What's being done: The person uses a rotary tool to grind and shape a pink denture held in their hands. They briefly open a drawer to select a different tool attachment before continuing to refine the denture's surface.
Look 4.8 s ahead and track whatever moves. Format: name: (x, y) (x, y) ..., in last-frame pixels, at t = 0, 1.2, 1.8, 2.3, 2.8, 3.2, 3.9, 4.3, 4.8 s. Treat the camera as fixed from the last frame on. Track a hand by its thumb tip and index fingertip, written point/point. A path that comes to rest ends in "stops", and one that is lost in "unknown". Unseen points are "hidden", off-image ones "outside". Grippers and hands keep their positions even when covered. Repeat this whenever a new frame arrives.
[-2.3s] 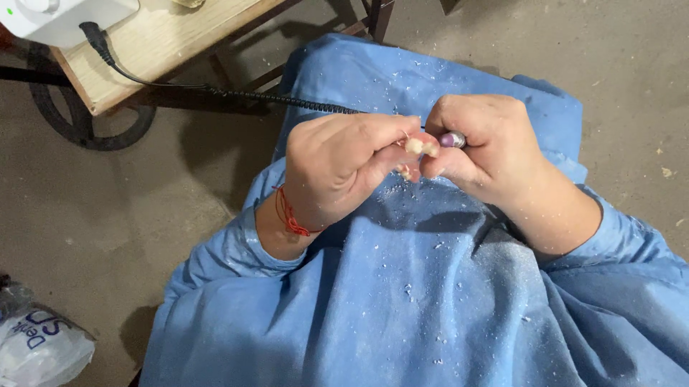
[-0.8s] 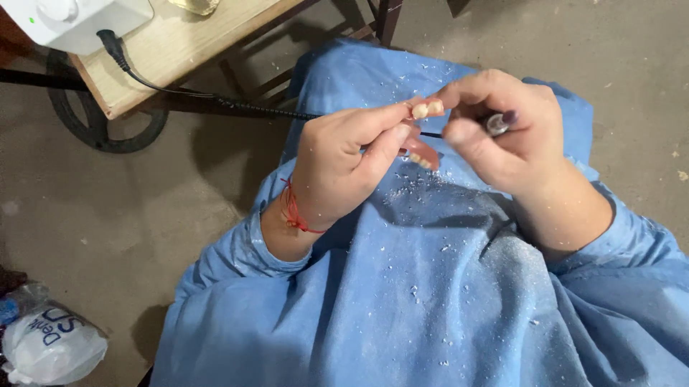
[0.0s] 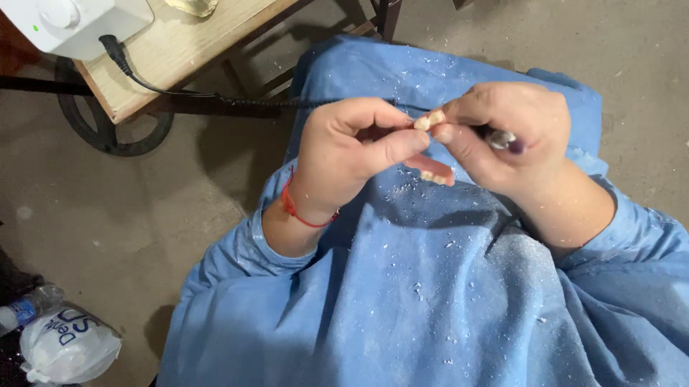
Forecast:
pink partial denture: (426, 148) (433, 159) (437, 127) (428, 130) (427, 130) (428, 128) (406, 127) (424, 145) (418, 163)
corded rotary handpiece: (498, 139) (504, 130) (472, 160) (470, 157) (466, 155) (466, 153) (475, 144) (499, 116) (521, 132)
purple grinding bit: (516, 146) (534, 125) (438, 161) (433, 163) (431, 162) (433, 161) (449, 147) (479, 110) (546, 119)
left hand: (431, 142)/(416, 144) (426, 154)/(443, 103) (415, 151)/(403, 136) (404, 161)/(400, 161) (405, 157)/(404, 159) (406, 154)/(407, 158) (408, 138)/(411, 142) (401, 153)/(390, 131) (388, 150)/(396, 122)
right hand: (434, 119)/(437, 126) (438, 131)/(439, 133) (425, 180)/(490, 161) (435, 166)/(504, 154) (424, 162)/(495, 153) (422, 157)/(496, 153) (436, 171)/(477, 145) (447, 129)/(471, 114) (452, 145)/(446, 125)

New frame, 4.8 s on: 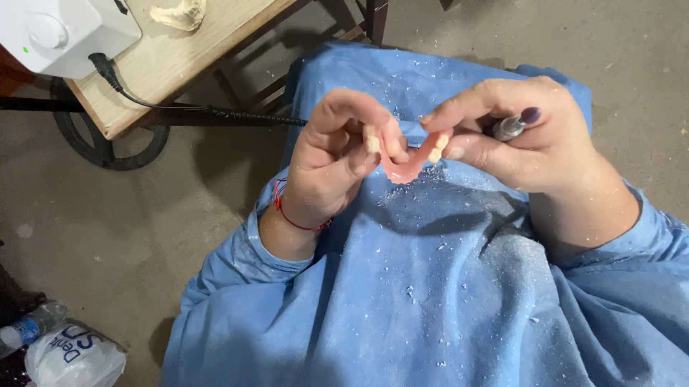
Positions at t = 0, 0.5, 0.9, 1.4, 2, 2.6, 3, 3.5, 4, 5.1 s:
pink partial denture: (405, 163) (422, 156) (418, 156) (416, 161) (396, 149) (270, 52) (209, 5) stops
corded rotary handpiece: (506, 128) (506, 137) (512, 139) (512, 146) (481, 139) (488, 116) (447, 107) outside outside outside
purple grinding bit: (530, 115) (531, 126) (544, 131) (544, 142) (495, 133) (511, 23) (415, 39) hidden hidden hidden
left hand: (373, 153)/(379, 124) (406, 173)/(412, 158) (408, 180)/(417, 143) (413, 186)/(425, 145) (405, 157)/(408, 144) (207, 32)/(200, 12) (168, 8)/outside (139, 27)/outside (144, 52)/(141, 48) outside
right hand: (439, 144)/(432, 124) (446, 162)/(440, 146) (454, 161)/(446, 149) (449, 165)/(445, 151) (433, 148)/(420, 142) (478, 73)/(488, 91) (436, 142)/(437, 133) outside outside outside

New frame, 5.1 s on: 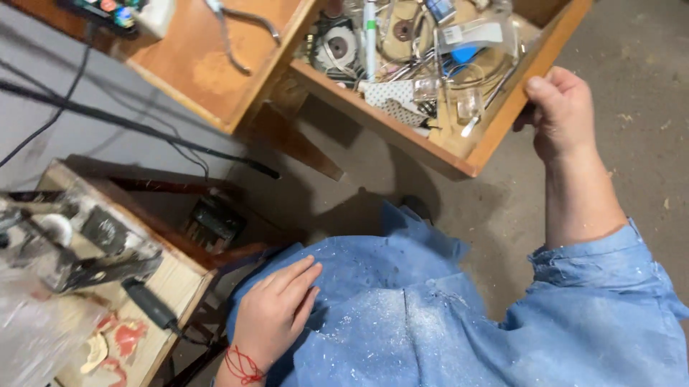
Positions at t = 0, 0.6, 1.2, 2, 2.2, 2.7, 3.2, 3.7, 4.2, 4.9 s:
wooden drawer: (431, 75) (442, 92) (442, 92) (442, 92) (442, 92) (442, 92) (442, 92) (442, 92) (442, 92) hidden
small clear plastic case: (426, 89) (421, 94) (377, 173) (298, 315) (284, 333) (271, 381) (309, 327) (338, 267) hidden hidden
white perforated sheet: (393, 102) (410, 123) (391, 95) hidden hidden hidden hidden hidden hidden hidden
left hand: (316, 288)/(319, 268) (399, 114)/(405, 106) (389, 104)/(378, 116) (269, 371)/(255, 363) outside outside (264, 378)/(273, 359) (314, 301)/(313, 310) (430, 179)/(433, 172) (283, 365)/(281, 360)
right hand: (529, 84)/(540, 103) (462, 94)/(450, 88) (428, 123)/(432, 123) (305, 355)/(274, 304) (265, 369)/(231, 344) (292, 317)/(252, 319) (323, 326)/(272, 311) (357, 289)/(342, 270) (410, 297)/(409, 271) (318, 336)/(293, 286)

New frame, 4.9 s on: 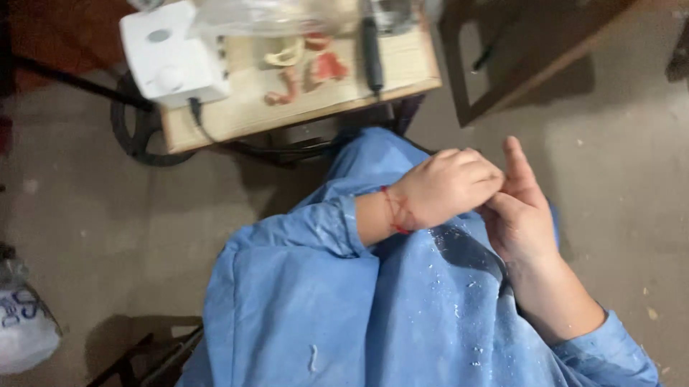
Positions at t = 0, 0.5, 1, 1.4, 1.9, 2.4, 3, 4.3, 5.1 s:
corded rotary handpiece: (371, 54) (366, 43) (355, 126) (305, 193) (356, 194) (391, 192) (410, 186) (404, 215) (441, 205)
purple grinding bit: hidden hidden (333, 62) (264, 173) (317, 93) (357, 32) (350, 40) stops
thin metal bur: hidden hidden (245, 86) (245, 86) (245, 86) (245, 86) hidden (370, 199) (443, 155)
left hand: (495, 189)/(495, 185) (261, 81)/(262, 69) (299, 120)/(294, 108) (349, 207)/(354, 215) (250, 141)/(287, 156) (364, 46)/(355, 65) (259, 76)/(264, 81) (376, 193)/(368, 192) (244, 83)/(191, 21)
right hand: (483, 202)/(510, 148) (359, 67)/(385, 55) (356, 150)/(358, 118) (301, 222)/(303, 180) (347, 226)/(358, 215) (377, 221)/(400, 215) (389, 209)/(403, 207) (386, 234)/(395, 207) (436, 198)/(443, 171)

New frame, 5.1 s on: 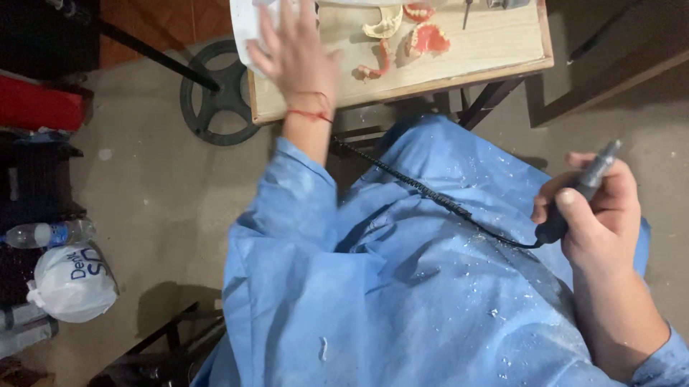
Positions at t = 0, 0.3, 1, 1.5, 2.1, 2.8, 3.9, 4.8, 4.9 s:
pink partial denture: (379, 62) (379, 62) (370, 71) (522, 184) (516, 203) (545, 216) (537, 218) (542, 212) (542, 210)
corded rotary handpiece: (573, 200) (565, 204) (562, 211) (556, 210) (567, 208) (575, 226) (571, 227) (578, 226) (591, 220)
thin metal bur: (622, 135) (615, 148) hidden hidden hidden (559, 222) (552, 223) (561, 221) (583, 215)
left hand: (341, 56)/outside (292, 37)/outside (367, 82)/(374, 74) (521, 196)/(536, 156) (510, 187)/(517, 204) (540, 211)/(506, 241) (540, 210)/(511, 241) (533, 206)/(525, 228) (526, 205)/(527, 223)
right hand: (565, 192)/(575, 163) (546, 195)/(557, 191) (537, 206)/(541, 219) (502, 203)/(514, 204) (545, 207)/(542, 202) (526, 230)/(610, 230) (527, 232)/(606, 230) (529, 228)/(602, 230) (552, 230)/(592, 216)

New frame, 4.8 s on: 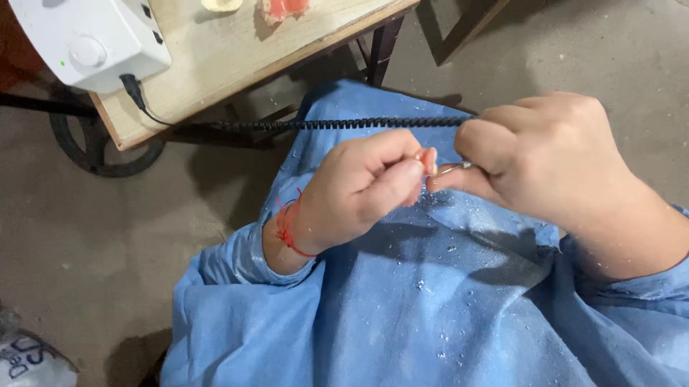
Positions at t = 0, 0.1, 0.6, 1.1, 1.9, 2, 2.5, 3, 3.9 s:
pink partial denture: (425, 168) (421, 166) (429, 187) (428, 189) (432, 190) (433, 190) (434, 188) (434, 182) (425, 191)
corded rotary handpiece: (474, 163) (484, 154) (464, 180) (458, 182) (463, 183) (463, 186) (461, 181) (460, 174) (471, 169)
thin metal bur: (449, 169) (465, 156) (444, 187) (441, 188) (444, 190) (446, 192) (446, 187) (444, 178) (453, 173)
left hand: (419, 162)/(421, 186) (410, 164)/(419, 180) (421, 182)/(426, 196) (422, 185)/(426, 197) (423, 186)/(429, 200) (425, 186)/(429, 201) (427, 186)/(431, 201) (424, 179)/(430, 191) (426, 180)/(425, 204)
right hand: (431, 180)/(496, 159) (450, 177)/(485, 149) (442, 207)/(478, 172) (435, 205)/(475, 177) (437, 207)/(486, 180) (438, 209)/(493, 184) (439, 206)/(476, 174) (435, 197)/(473, 172) (435, 196)/(467, 168)

